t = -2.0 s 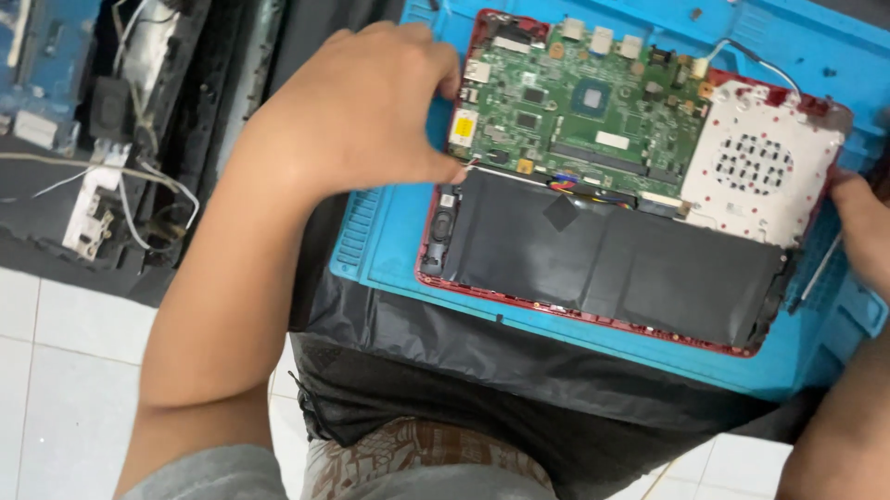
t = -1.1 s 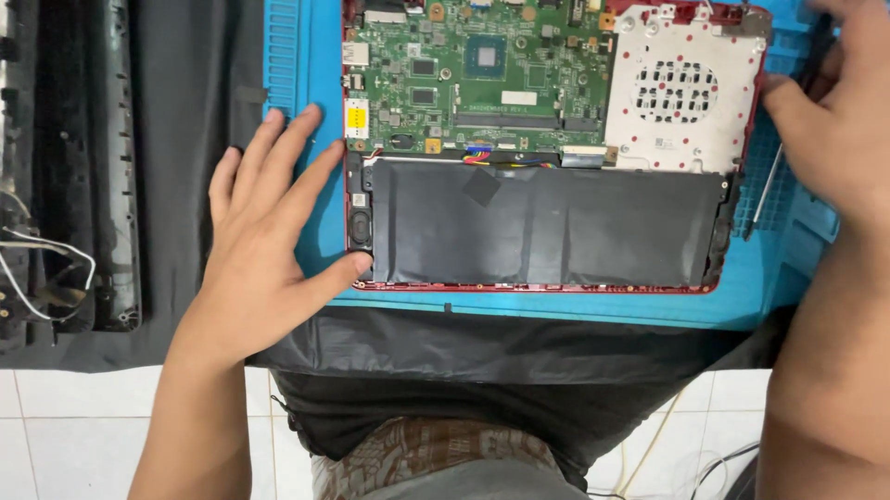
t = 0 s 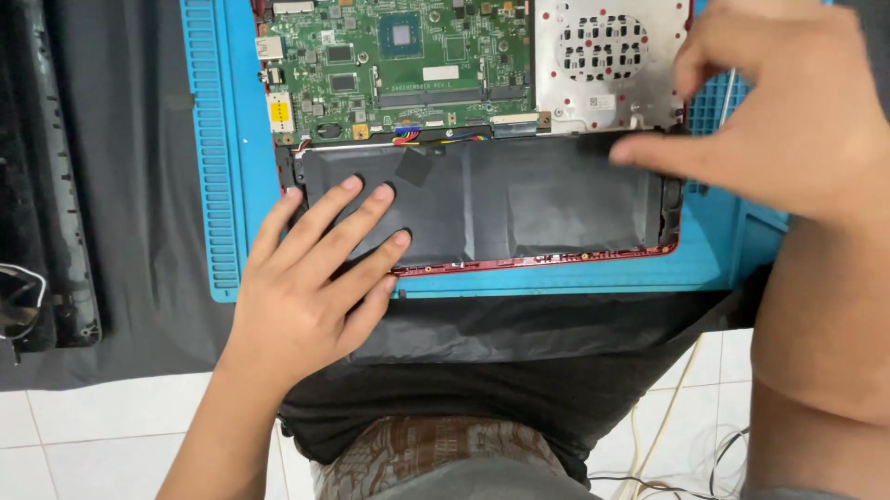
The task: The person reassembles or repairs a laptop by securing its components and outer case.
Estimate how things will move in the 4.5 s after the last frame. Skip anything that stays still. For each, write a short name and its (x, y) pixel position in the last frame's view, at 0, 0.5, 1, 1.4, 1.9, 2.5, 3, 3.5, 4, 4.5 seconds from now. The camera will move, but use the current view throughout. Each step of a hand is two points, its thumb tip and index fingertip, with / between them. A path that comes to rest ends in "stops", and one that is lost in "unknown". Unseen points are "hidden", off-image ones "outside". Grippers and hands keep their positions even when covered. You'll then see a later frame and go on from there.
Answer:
red laptop body with motherboard and battery: (476, 122) (486, 122) (494, 114) (499, 111) (482, 118) stops
left hand: (387, 274)/(398, 240) (356, 262)/(365, 229) (263, 223)/(261, 206) (268, 229)/(272, 218) (264, 227)/(269, 215) (261, 227)/(270, 221) (274, 232)/(279, 213) (277, 229)/(283, 204) (292, 234)/(289, 203) (276, 226)/(289, 199)
right hand: (635, 145)/(699, 83) (622, 192)/(686, 128) (684, 44)/(743, 69) (683, 43)/(728, 70) (698, 53)/(730, 73) (692, 51)/(720, 67) (691, 49)/(718, 64) (696, 49)/(721, 64) stops

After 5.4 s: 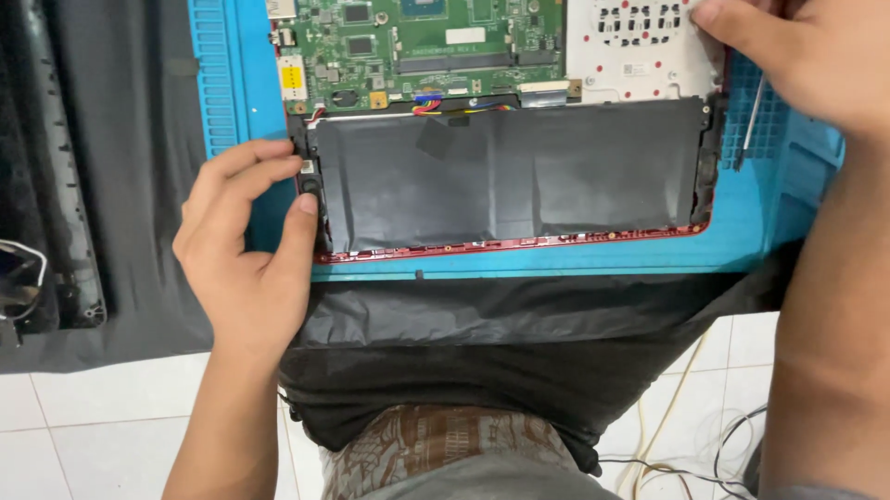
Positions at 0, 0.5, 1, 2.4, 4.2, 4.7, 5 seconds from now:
red laptop body with motherboard and battery: (501, 92) (496, 96) (496, 92) (546, 100) (533, 130) (468, 120) (291, 32)
black laptop bottom case: hidden hidden hidden hidden outside outside (673, 65)
left hand: (306, 200)/(292, 170) (291, 194)/(287, 167) (299, 201)/(287, 177) (312, 270)/(281, 222) unknown
right hand: (713, 12)/(725, 36) (701, 10)/(724, 31) (701, 11)/(736, 28) outside outside outside (789, 335)/outside

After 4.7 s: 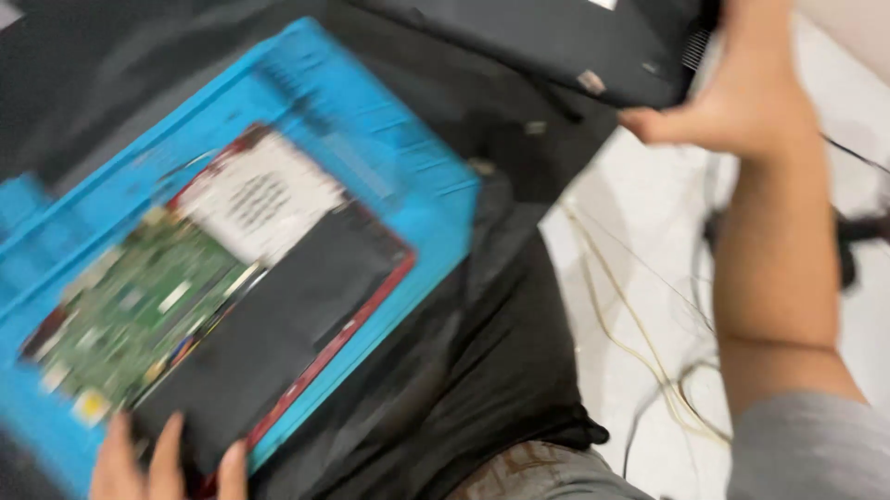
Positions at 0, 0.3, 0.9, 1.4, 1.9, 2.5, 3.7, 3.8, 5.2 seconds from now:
red laptop body with motherboard and battery: (222, 306) (48, 357) (184, 319) (213, 301) (212, 300) (210, 298) (201, 292) (194, 293) outside
black laptop bottom case: (556, 35) (249, 217) (171, 331) (179, 325) (177, 325) (210, 298) (196, 295) (189, 296) (5, 454)
left hand: (235, 442)/(172, 417) (189, 444)/(74, 427) (148, 496)/(66, 491) (218, 466)/(94, 474) (213, 490)/(102, 482) (193, 497)/(108, 489) (283, 430)/(232, 378) (280, 429)/(230, 380) outside
right hand: (627, 123)/outside (452, 271)/(398, 177) (391, 312)/(306, 268) (363, 346)/(277, 271) (371, 344)/(277, 286) (344, 323)/(291, 276) (151, 185)/(189, 142) (145, 178)/(183, 132) (73, 252)/(20, 219)

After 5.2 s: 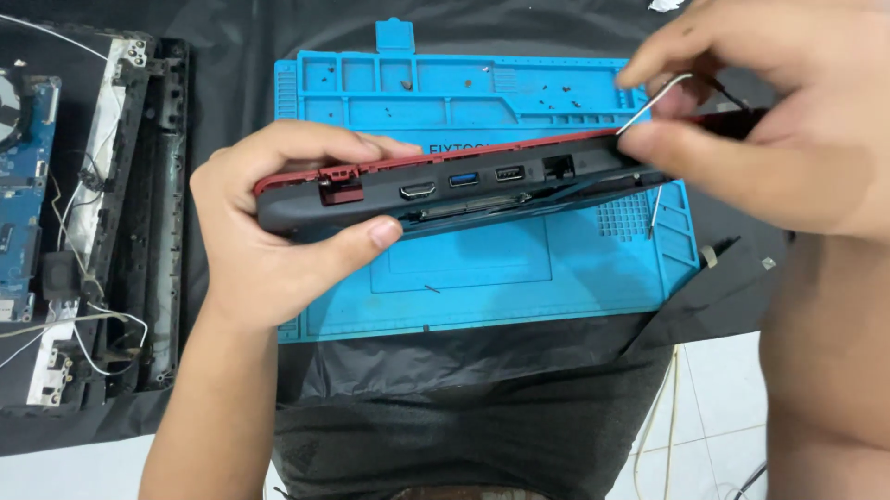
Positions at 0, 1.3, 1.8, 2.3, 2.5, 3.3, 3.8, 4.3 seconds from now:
red laptop body with motherboard and battery: (515, 164) (517, 150) (519, 125) (557, 127) (535, 130) (531, 145) (521, 150) (535, 157)
black laptop bottom case: (515, 194) (517, 185) (532, 161) (555, 166) (533, 171) (535, 180) (525, 182) (542, 182)
left hand: (396, 219)/(374, 158) (415, 205)/(384, 145) (448, 171)/(423, 117) (447, 164)/(416, 111) (411, 174)/(374, 78) (358, 197)/(344, 128) (365, 185)/(315, 144) (362, 197)/(301, 162)
right hand: (638, 122)/(644, 89) (642, 97)/(658, 88) unknown

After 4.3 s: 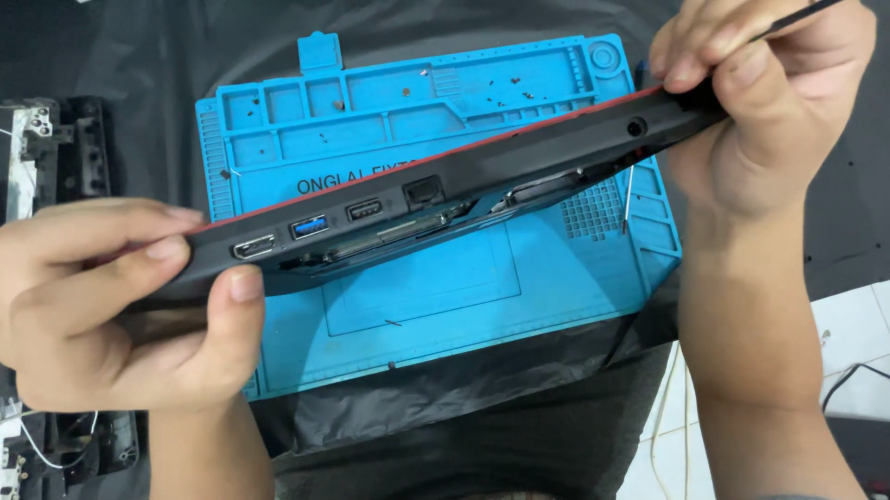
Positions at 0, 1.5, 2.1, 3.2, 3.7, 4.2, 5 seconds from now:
red laptop body with motherboard and battery: (431, 192) (386, 203) (474, 149) (425, 137) (402, 153) (414, 160) (419, 242)
black laptop bottom case: (438, 222) (407, 235) (477, 186) (421, 142) (397, 156) (408, 162) (415, 244)
left hand: (245, 267)/(159, 247) (228, 297)/(146, 241) (258, 262)/(213, 216) (315, 250)/(286, 192) (292, 258)/(271, 165) (287, 245)/(289, 184) (298, 306)/(294, 252)
right hand: (743, 78)/(722, 74) (656, 47)/(627, 37) (750, 119)/(706, 59) (529, 201)/(518, 138) (535, 245)/(520, 102) (480, 227)/(439, 204) (477, 318)/(461, 303)

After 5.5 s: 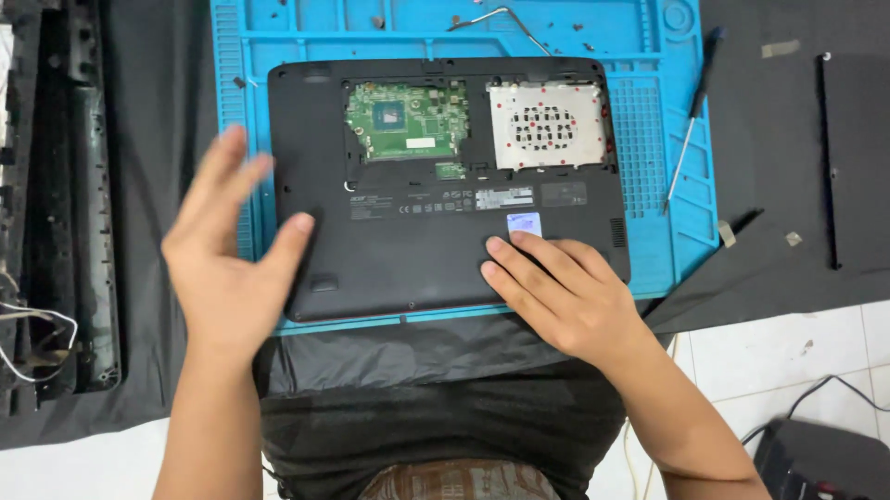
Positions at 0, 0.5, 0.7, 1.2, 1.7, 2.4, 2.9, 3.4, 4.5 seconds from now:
black vented access panel: (859, 160) (859, 160) (859, 160) (888, 152) (788, 38) (422, 113) (428, 113) (447, 119) (448, 123)
left hand: (301, 222)/(255, 158) (403, 306)/(392, 240) (401, 302)/(393, 242) (402, 282)/(394, 238) (366, 256)/(359, 219) (334, 183)/(333, 114) (346, 189)/(342, 121) (349, 192)/(351, 119) (366, 194)/(359, 120)
right hand: (516, 280)/(494, 260) (527, 289)/(482, 239) (551, 315)/(517, 256) (826, 193)/outside (692, 139)/(745, 4) (519, 188)/(479, 114) (513, 156)/(483, 98) (558, 135)/(549, 68) (561, 148)/(548, 77)

